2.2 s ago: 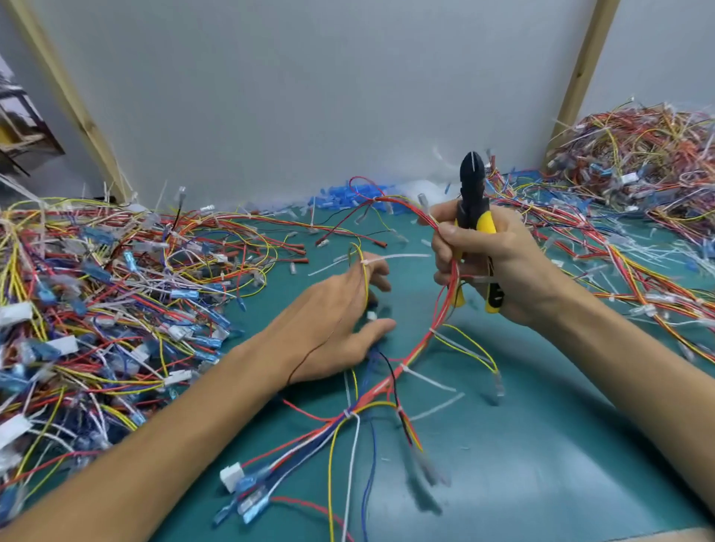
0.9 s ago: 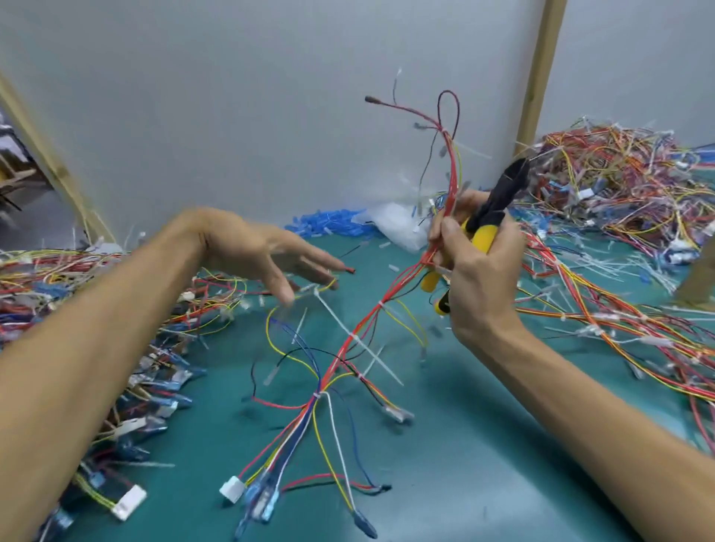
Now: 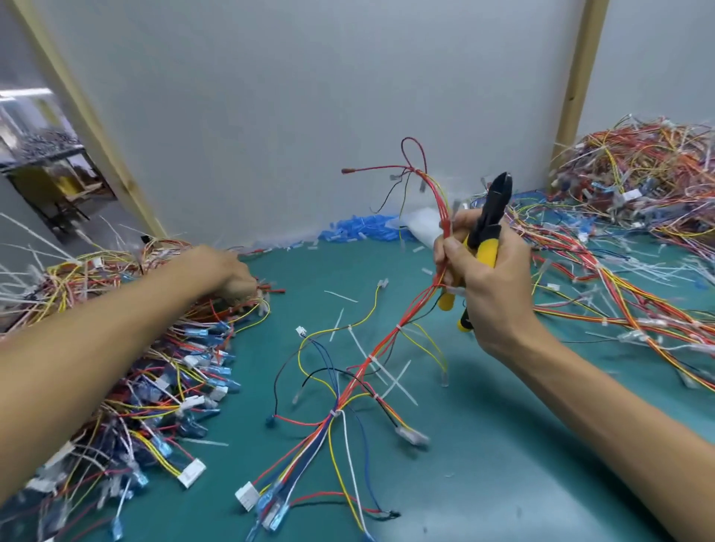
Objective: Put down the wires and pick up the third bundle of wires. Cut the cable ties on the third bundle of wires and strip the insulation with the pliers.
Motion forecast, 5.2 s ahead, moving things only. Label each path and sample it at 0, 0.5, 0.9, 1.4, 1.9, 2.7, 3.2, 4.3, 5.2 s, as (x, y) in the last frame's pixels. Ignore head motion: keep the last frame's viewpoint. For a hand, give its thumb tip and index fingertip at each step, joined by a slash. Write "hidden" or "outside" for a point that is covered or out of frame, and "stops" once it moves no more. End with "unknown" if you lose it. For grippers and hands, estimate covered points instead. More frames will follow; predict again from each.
yellow and black cutting pliers: (485, 238) (458, 252) (453, 254) (466, 247) (401, 318) (380, 313) (383, 313) stops
red and yellow wire bundle with cable ties: (398, 329) (385, 349) (408, 369) (437, 362) (429, 409) (399, 426) (396, 433) (400, 433) (421, 438)
left hand: (243, 279)/(229, 282) (342, 319)/(339, 288) (404, 472)/(416, 406) (329, 495)/(386, 496) (345, 250)/(350, 251) (320, 294)/(318, 260) (324, 301)/(322, 261) (307, 322)/(319, 273) (317, 335)/(334, 307)
right hand: (447, 239)/(452, 226) (423, 259)/(425, 246) (415, 265)/(419, 251) (420, 254)/(426, 240) (394, 322)/(381, 320) (351, 333)/(378, 323) (363, 339)/(376, 325) (385, 332)/(382, 328) (381, 331)/(377, 328)

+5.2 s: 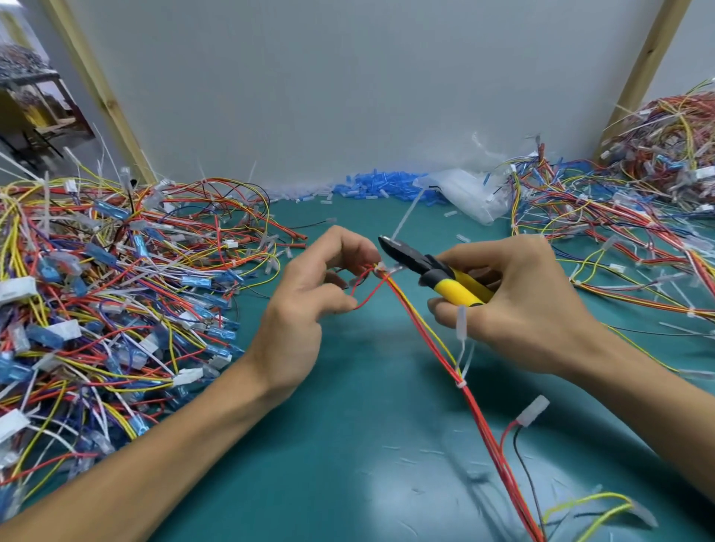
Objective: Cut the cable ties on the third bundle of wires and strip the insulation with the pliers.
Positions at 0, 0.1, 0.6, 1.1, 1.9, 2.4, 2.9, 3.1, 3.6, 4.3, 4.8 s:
yellow and black cutting pliers: (445, 279) (448, 275) (450, 273) (451, 275) (464, 290) (462, 313) (456, 309) (457, 298) (458, 296) (460, 306) (455, 317)
red and yellow wire bundle with cable ties: (489, 441) (498, 429) (496, 428) (504, 431) (522, 437) (537, 452) (519, 448) (520, 446) (536, 458) (542, 476) (555, 509)
left hand: (356, 301)/(376, 269) (368, 296)/(379, 262) (375, 265)/(376, 268) (384, 274)/(388, 256) (388, 299)/(380, 312) (390, 302)/(378, 315) (376, 273)/(369, 288) (382, 280)/(369, 297) (373, 277)/(378, 320) (382, 279)/(379, 324) (394, 297)/(386, 332)
right hand: (434, 303)/(428, 299) (438, 299)/(434, 294) (436, 297)/(433, 290) (441, 302)/(428, 290) (467, 317)/(450, 305) (475, 345)/(460, 339) (459, 337)/(448, 333) (467, 322)/(457, 318) (467, 314)/(437, 307) (473, 326)/(436, 313) (472, 341)/(428, 312)

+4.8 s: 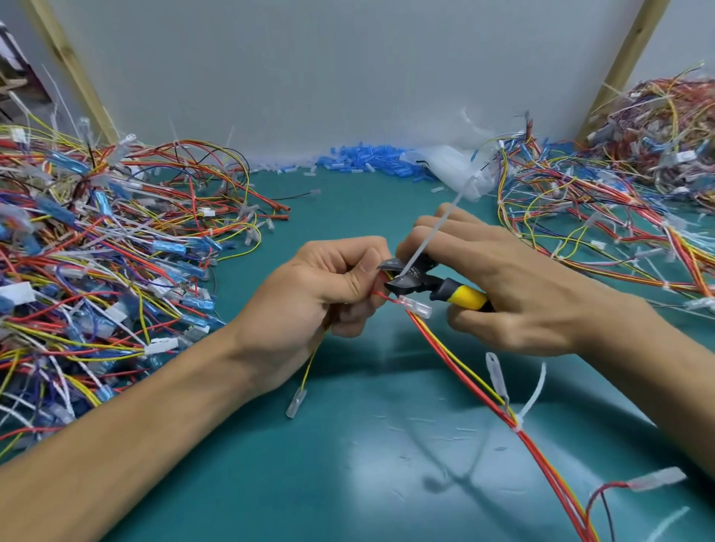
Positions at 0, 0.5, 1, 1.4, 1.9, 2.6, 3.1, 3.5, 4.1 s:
yellow and black cutting pliers: (445, 286) (422, 298) (424, 302) (422, 300) (424, 290) (428, 299) (433, 302) (428, 303) (426, 305)
red and yellow wire bundle with cable ties: (544, 466) (494, 451) (501, 463) (497, 466) (500, 456) (495, 472) (502, 489) (507, 492) (509, 489)
left hand: (385, 262)/(376, 297) (377, 281)/(355, 296) (378, 276)/(358, 305) (373, 279)/(351, 303) (360, 243)/(345, 286) (362, 254)/(351, 298) (368, 260)/(351, 302) (374, 282)/(354, 314) (372, 268)/(351, 310)
right hand: (461, 310)/(418, 281) (435, 312)/(429, 292) (442, 325)/(418, 291) (433, 312)/(425, 295) (442, 310)/(414, 281) (443, 309)/(436, 300) (448, 310)/(445, 305) (445, 317)/(430, 297) (447, 319)/(434, 311)

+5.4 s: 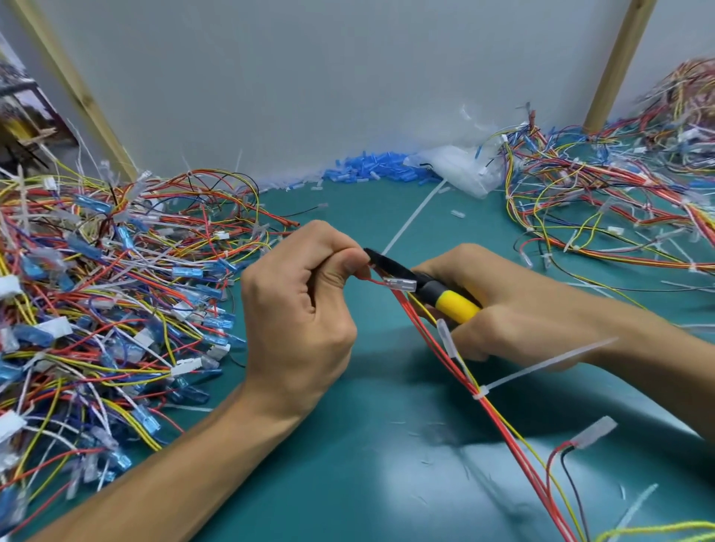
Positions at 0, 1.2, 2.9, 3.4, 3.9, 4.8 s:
yellow and black cutting pliers: (433, 293) (438, 282) hidden (454, 260) (453, 277) (468, 220)
red and yellow wire bundle with cable ties: (514, 444) (517, 437) (527, 451) (514, 424) (489, 410) (489, 402)
left hand: (345, 240)/(358, 269) (367, 264)/(388, 270) (366, 264)/(384, 279) (370, 244)/(380, 268) (358, 239)/(360, 265) (423, 293)/(434, 296)
right hand: (429, 327)/(425, 329) (452, 292)/(453, 288) unknown

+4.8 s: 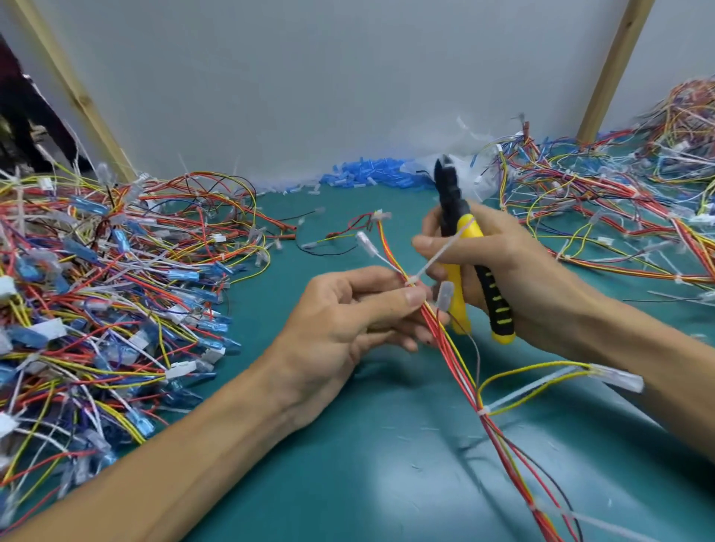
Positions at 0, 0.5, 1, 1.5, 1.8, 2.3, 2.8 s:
yellow and black cutting pliers: (463, 229) (461, 232) (443, 250) (425, 268) (426, 272) (424, 270) (421, 282)
red and yellow wire bundle with cable ties: (480, 408) (407, 318) (431, 336) (440, 357) (437, 365) stops
left hand: (417, 300)/(429, 303) (345, 237)/(350, 241) (363, 247)/(369, 256) (374, 260)/(373, 271) (367, 253)/(376, 259) (367, 250)/(370, 261) (360, 254)/(366, 268)
right hand: (415, 248)/(429, 242) (404, 261)/(439, 227) unknown

